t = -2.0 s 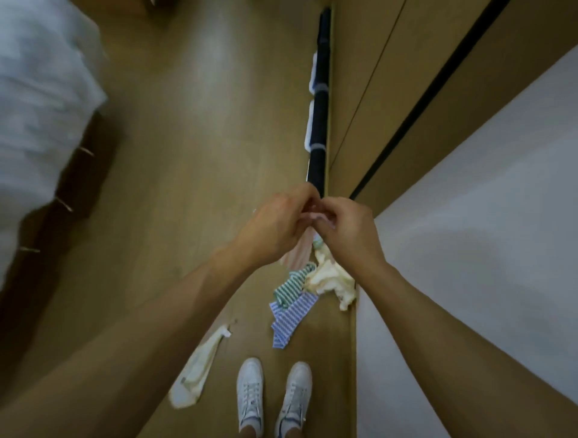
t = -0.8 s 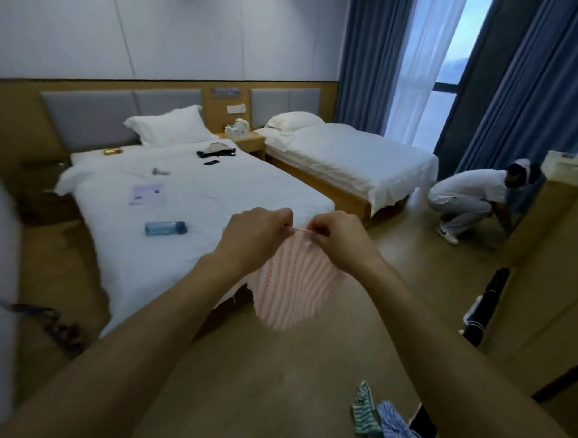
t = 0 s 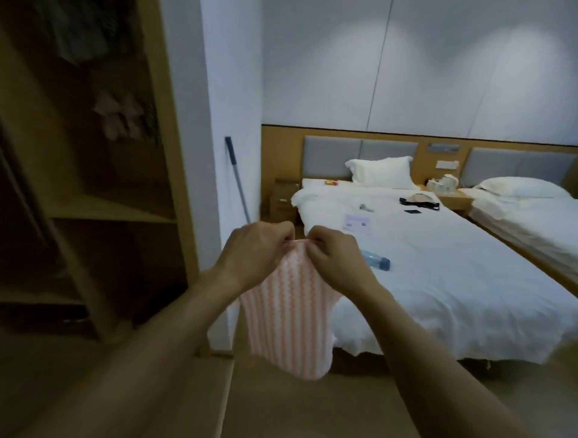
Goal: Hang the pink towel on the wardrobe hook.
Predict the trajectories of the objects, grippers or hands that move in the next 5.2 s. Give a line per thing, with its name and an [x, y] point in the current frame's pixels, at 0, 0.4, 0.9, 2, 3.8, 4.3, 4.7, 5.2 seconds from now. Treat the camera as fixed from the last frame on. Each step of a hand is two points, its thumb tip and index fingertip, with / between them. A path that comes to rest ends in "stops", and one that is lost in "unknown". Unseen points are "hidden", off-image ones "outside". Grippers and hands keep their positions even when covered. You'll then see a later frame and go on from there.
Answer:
pink striped towel: [289, 312] [105, 281] [35, 212] [9, 105] hidden [32, 22] stops
left hand: [295, 239]/[287, 245] [112, 208]/[106, 213] [11, 148]/[9, 156] outside unknown
right hand: [309, 240]/[304, 249] [127, 208]/[126, 213] [40, 150]/[38, 156] [6, 56]/[10, 62] unknown

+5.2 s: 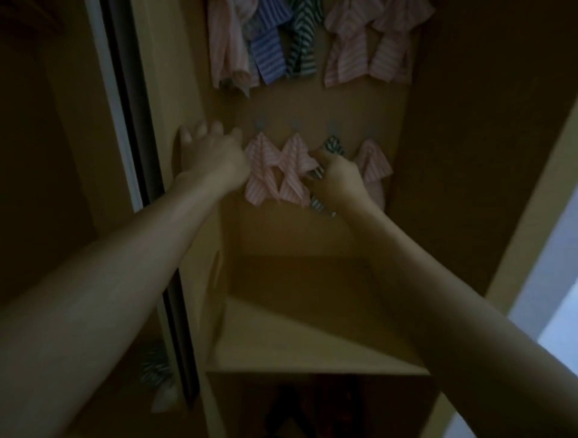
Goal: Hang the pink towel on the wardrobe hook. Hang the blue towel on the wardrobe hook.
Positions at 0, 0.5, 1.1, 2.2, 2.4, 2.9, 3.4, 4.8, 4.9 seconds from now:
left hand: [248, 152]/[236, 128] [353, 273]/[341, 242] outside unknown
right hand: [302, 173]/[313, 150] [389, 293]/[402, 259] outside unknown

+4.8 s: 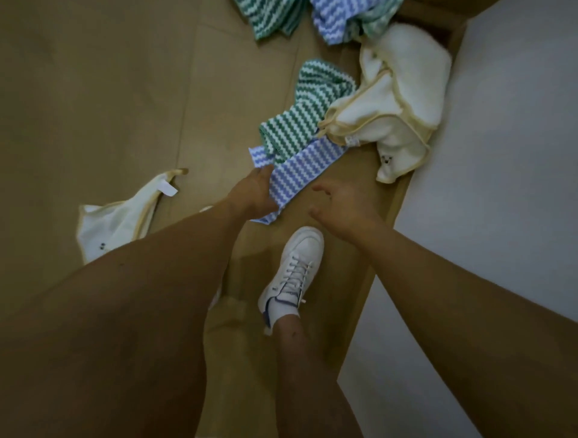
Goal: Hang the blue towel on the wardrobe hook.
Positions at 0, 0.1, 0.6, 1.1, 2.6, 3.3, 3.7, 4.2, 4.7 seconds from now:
blue striped towel: [296, 173] [296, 176] [291, 176] [284, 170] hidden hidden hidden hidden hidden
left hand: [278, 207]/[270, 164] [282, 208]/[274, 166] [267, 172]/[267, 178] [272, 219]/[275, 190] unknown
right hand: [309, 203]/[313, 180] [307, 201]/[312, 179] [314, 190]/[319, 160] [301, 211]/[303, 192] unknown

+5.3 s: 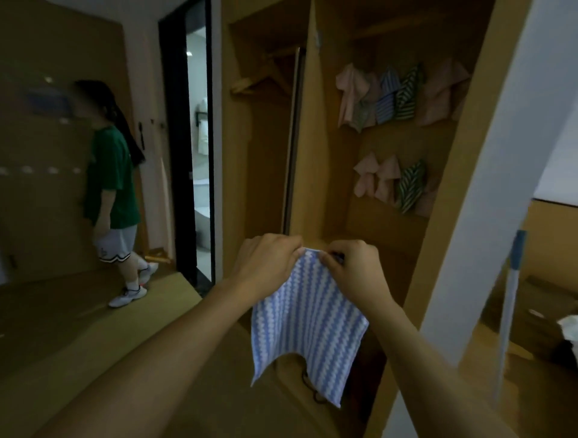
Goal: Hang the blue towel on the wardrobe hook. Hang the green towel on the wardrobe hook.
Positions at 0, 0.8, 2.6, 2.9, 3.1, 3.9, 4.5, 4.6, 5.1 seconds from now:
blue striped towel: [309, 318] [317, 192] hidden [334, 94] [336, 95] [330, 95] [330, 95] hidden hidden
left hand: [302, 245]/[291, 255] [321, 155]/[316, 160] unknown
right hand: [319, 250]/[324, 263] [332, 157]/[336, 168] unknown

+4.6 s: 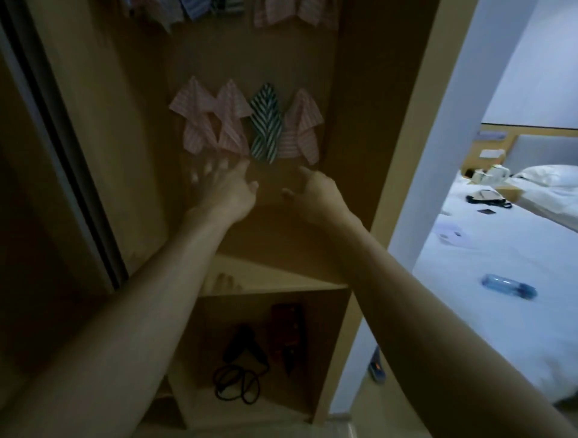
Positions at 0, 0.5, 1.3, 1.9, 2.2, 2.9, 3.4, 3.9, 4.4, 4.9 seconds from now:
left hand: [255, 179]/[244, 157] [383, 298]/[364, 263] outside unknown
right hand: [284, 188]/[296, 165] [419, 316]/[426, 284] outside unknown

